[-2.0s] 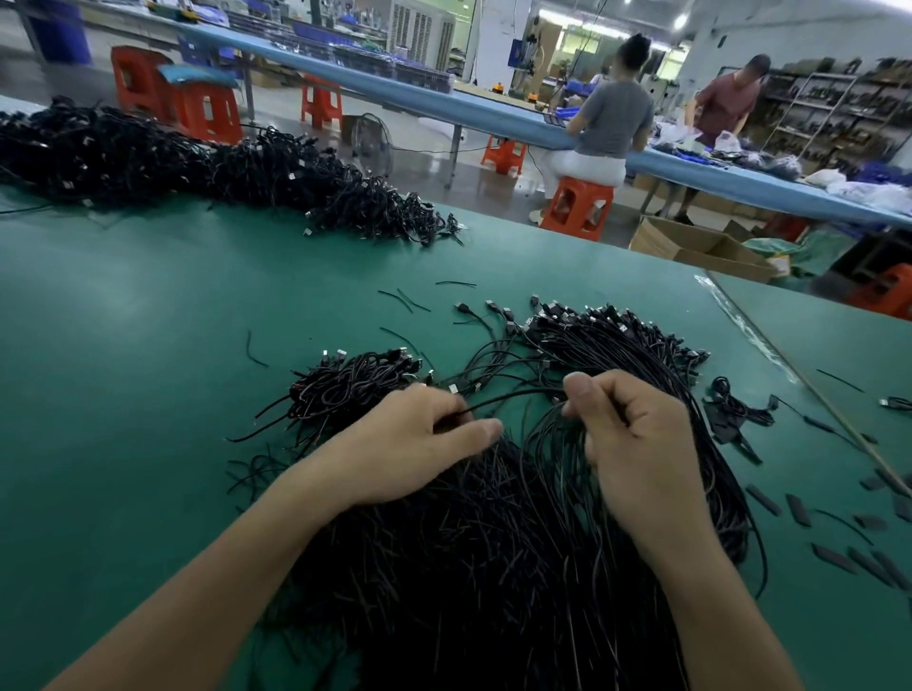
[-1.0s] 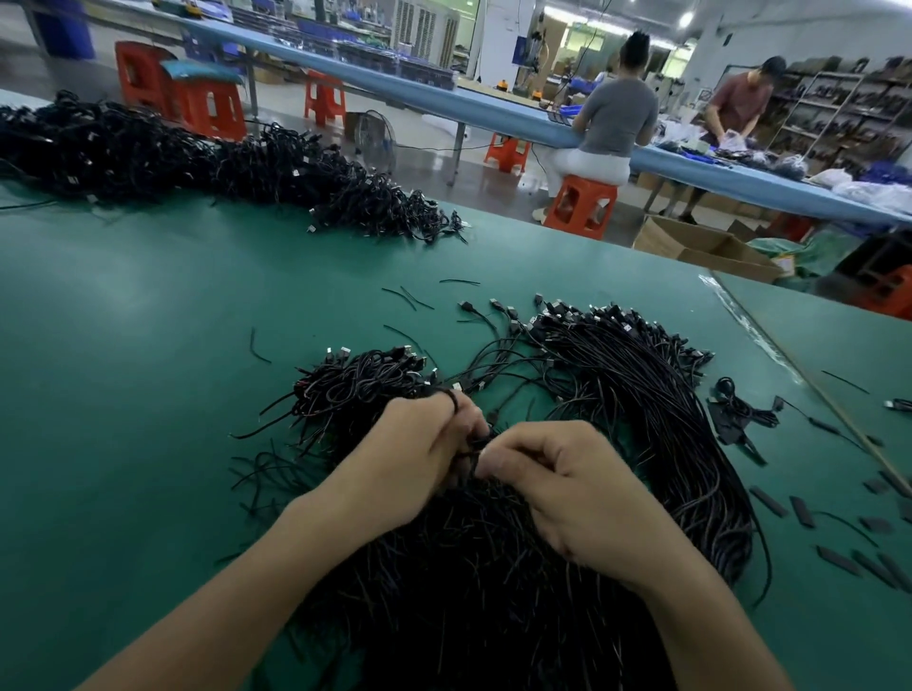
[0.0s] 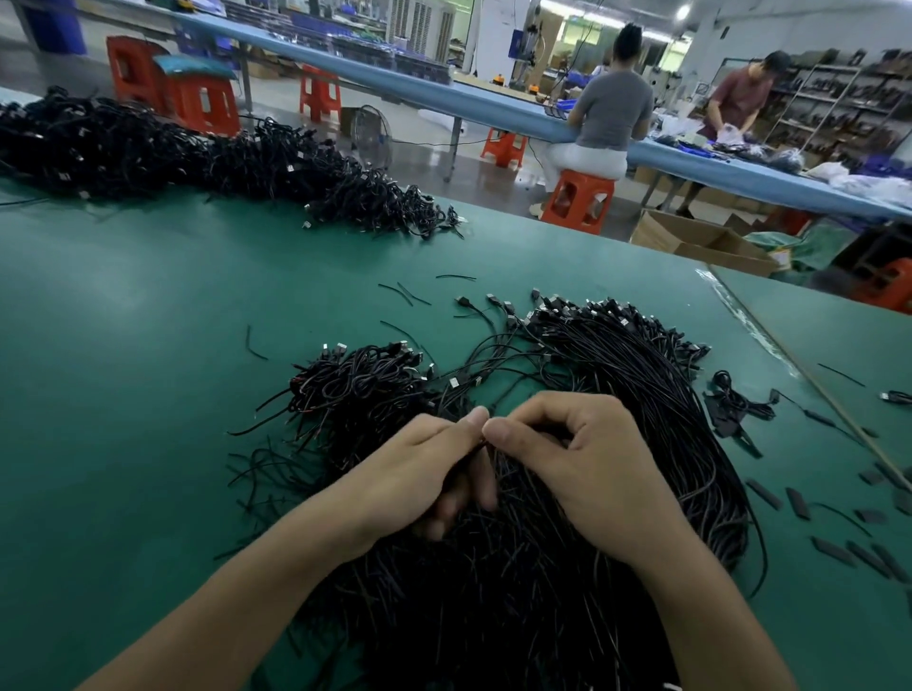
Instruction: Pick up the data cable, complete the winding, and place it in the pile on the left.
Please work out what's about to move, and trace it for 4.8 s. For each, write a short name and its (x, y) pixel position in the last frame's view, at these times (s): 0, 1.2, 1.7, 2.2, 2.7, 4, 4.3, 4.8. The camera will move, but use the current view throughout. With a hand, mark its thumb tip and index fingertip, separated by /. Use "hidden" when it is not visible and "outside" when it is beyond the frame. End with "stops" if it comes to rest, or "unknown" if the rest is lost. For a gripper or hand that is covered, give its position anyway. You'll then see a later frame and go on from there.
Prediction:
black USB data cable: (467, 459) (423, 501) (457, 490) (428, 426) (435, 423) (448, 442) (458, 450) (436, 429)
left hand: (487, 405)/(483, 504) (496, 428)/(431, 490) (495, 402)/(527, 507) (431, 367)/(432, 456) (431, 365)/(468, 440) (438, 380)/(502, 374) (448, 388)/(508, 375) (414, 355)/(485, 415)
right hand: (486, 424)/(494, 447) (482, 470)/(495, 464) (472, 437)/(494, 446) (460, 515)/(475, 495) (479, 476)/(478, 480) (467, 447)/(457, 431) (468, 424)/(452, 424) (468, 435)/(459, 433)

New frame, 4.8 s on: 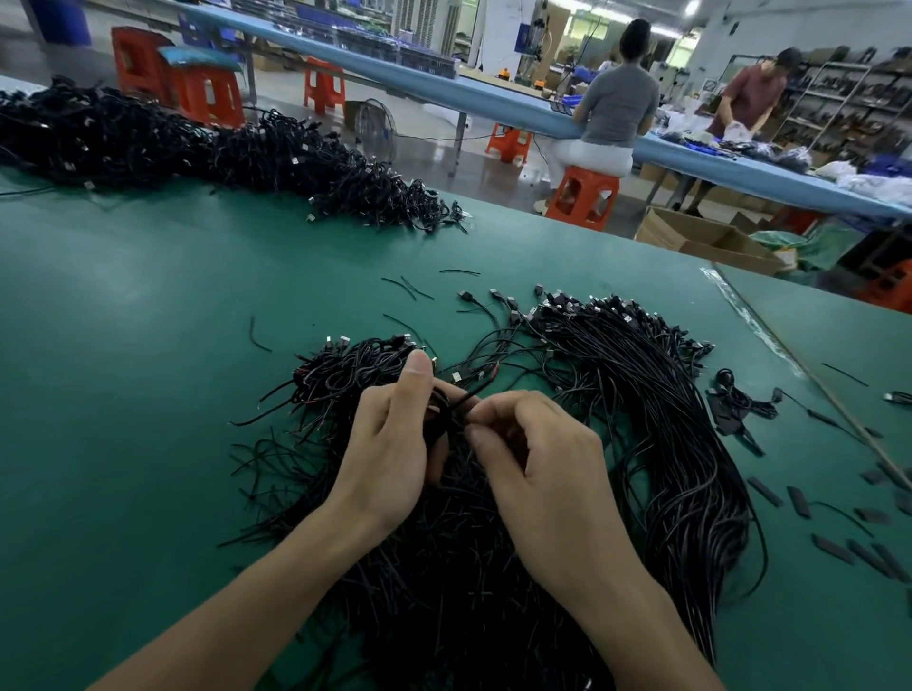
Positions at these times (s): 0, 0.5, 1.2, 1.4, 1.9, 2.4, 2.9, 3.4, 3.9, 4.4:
black USB data cable: (439, 420) (445, 424) (439, 418) (441, 412) (432, 463) (450, 476) (422, 559) (425, 520) (480, 416) (472, 390)
black twist tie: (455, 420) (457, 424) (429, 420) (443, 439) hidden hidden hidden hidden hidden (475, 426)
left hand: (417, 346)/(487, 408) (420, 358)/(501, 380) (425, 351)/(477, 411) (423, 344)/(479, 421) (476, 383)/(465, 471) (490, 573)/(483, 534) (493, 589)/(493, 552) (491, 499)/(495, 496) (507, 454)/(476, 449) (431, 350)/(485, 352)
right hand: (471, 427)/(461, 425) (473, 411)/(461, 427) (457, 438)/(443, 438) (454, 461)/(456, 467) (446, 466)/(449, 474) (453, 493)/(453, 501) (454, 510)/(457, 520) (473, 468)/(479, 469) (499, 441)/(493, 440) (482, 433)/(509, 443)

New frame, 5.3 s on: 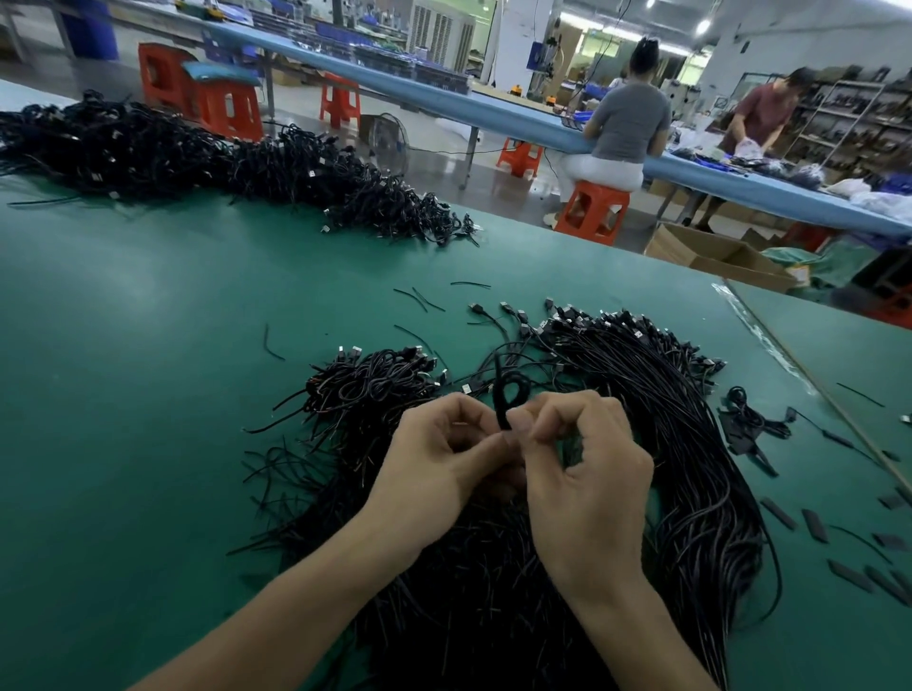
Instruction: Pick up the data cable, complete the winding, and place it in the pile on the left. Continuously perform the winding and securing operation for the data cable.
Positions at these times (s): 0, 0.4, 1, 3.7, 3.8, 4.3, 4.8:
black USB data cable: (507, 403) (457, 418) (505, 422) hidden hidden hidden hidden
black USB data cable: hidden hidden hidden (461, 363) (488, 351) (495, 419) (510, 422)
black twist tie: (510, 433) (474, 446) (512, 432) hidden hidden hidden hidden
left hand: (521, 437)/(503, 441) (444, 360)/(476, 390) (513, 462)/(490, 432) (394, 292)/(438, 319) (379, 260)/(412, 298) (494, 395)/(458, 413) (522, 399)/(483, 483)
right hand: (511, 415)/(527, 436) (481, 444)/(516, 464) (521, 419)/(557, 446) (577, 380)/(625, 450) (638, 371)/(675, 436) (515, 419)/(489, 403) (536, 399)/(520, 421)

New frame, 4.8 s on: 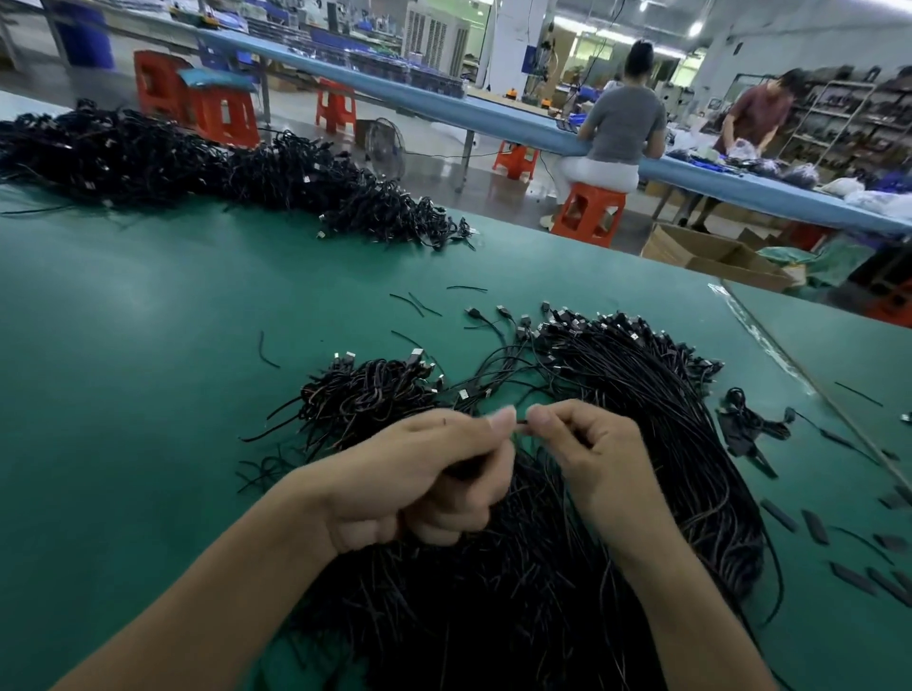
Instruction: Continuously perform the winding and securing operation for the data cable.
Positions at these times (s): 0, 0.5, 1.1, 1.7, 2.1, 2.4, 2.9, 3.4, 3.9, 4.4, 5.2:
black USB data cable: (506, 430) (469, 440) (451, 446) (419, 462) (477, 478) (468, 476) (465, 498) (410, 416) (417, 422) (455, 465) (462, 452)
black twist tie: hidden hidden hidden hidden hidden hidden hidden hidden hidden (538, 392) (421, 403)
left hand: (517, 407)/(479, 494) (481, 406)/(499, 437) (440, 353)/(501, 355) (473, 360)/(488, 405) (497, 428)/(489, 481) (508, 419)/(458, 501) (489, 434)/(520, 470) (415, 366)/(408, 445) (418, 366)/(423, 449) (481, 420)/(483, 497) (451, 387)/(513, 376)
right hand: (532, 407)/(516, 429) (490, 444)/(482, 469) (471, 483)/(484, 537) (484, 437)/(489, 491) (476, 489)/(480, 510) (495, 464)/(505, 461) (476, 449)/(485, 458) (499, 485)/(519, 507) (500, 527)/(495, 521) (537, 403)/(545, 388) (467, 435)/(468, 441)

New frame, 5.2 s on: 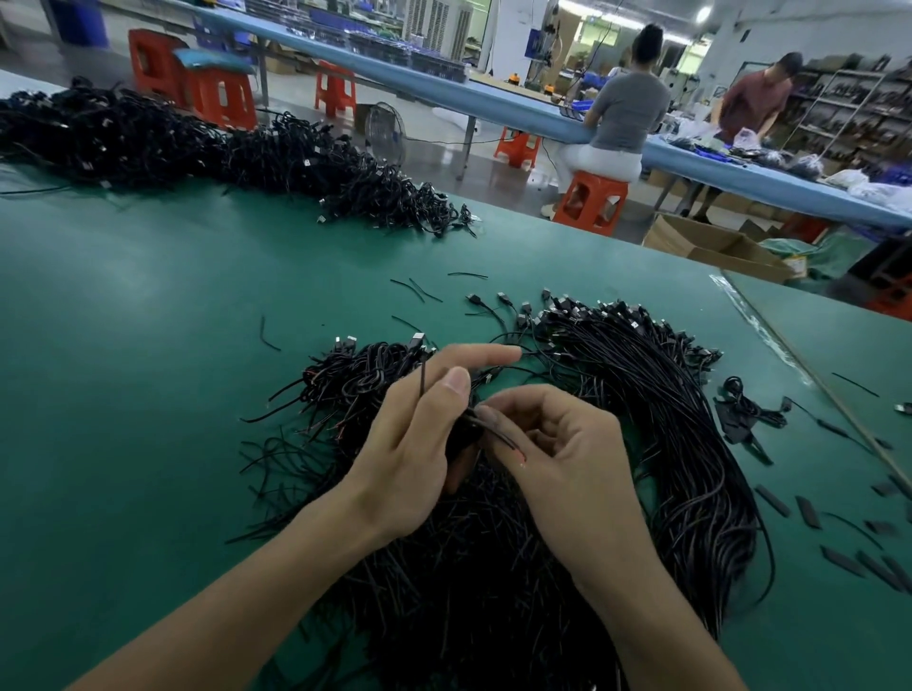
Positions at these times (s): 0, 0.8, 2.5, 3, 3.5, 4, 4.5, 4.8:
black USB data cable: (465, 430) (432, 406) (435, 403) (453, 441) (455, 427) (477, 448) (452, 419) (450, 401)
black twist tie: (425, 382) (467, 403) hidden (400, 432) (451, 382) (473, 377) (472, 416) (464, 415)
left hand: (454, 366)/(516, 356) (434, 363)/(489, 361) (384, 314)/(469, 396) (433, 342)/(477, 413) (440, 341)/(459, 451) (495, 408)/(499, 420) (431, 337)/(500, 329) (425, 325)/(498, 382)
right hand: (469, 414)/(471, 419) (497, 400)/(493, 405) (516, 416)/(515, 435) (453, 419)/(446, 425) (480, 381)/(470, 388) (499, 364)/(495, 368) (472, 413)/(459, 426) (464, 418)/(453, 436)

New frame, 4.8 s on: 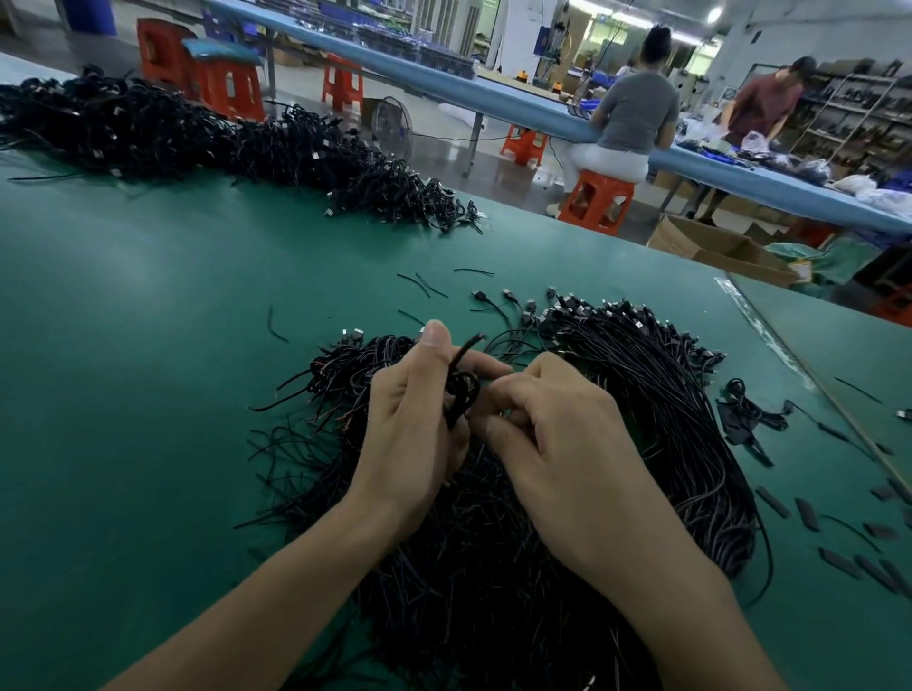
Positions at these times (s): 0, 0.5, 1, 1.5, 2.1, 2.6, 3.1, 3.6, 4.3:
black USB data cable: (460, 392) (431, 525) (454, 489) (454, 500) (413, 538) (421, 544) (512, 403) (499, 417) (483, 420)
black twist tie: (473, 406) (497, 425) (520, 443) (544, 461) hidden hidden (516, 427) (498, 436) (487, 436)
left hand: (437, 316)/(507, 374) (491, 419)/(480, 460) (533, 449)/(522, 483) (514, 463)/(495, 486) (512, 532)/(515, 513) (518, 497)/(503, 484) (514, 436)/(505, 424) (463, 396)/(497, 387) (478, 423)/(482, 411)
right hand: (473, 409)/(462, 426) (481, 460)/(466, 460) (511, 447)/(493, 452) (511, 453)/(488, 460) (504, 451)/(486, 486) (504, 466)/(477, 451) (519, 412)/(542, 407) (495, 439)/(524, 442) (490, 436)/(520, 438)

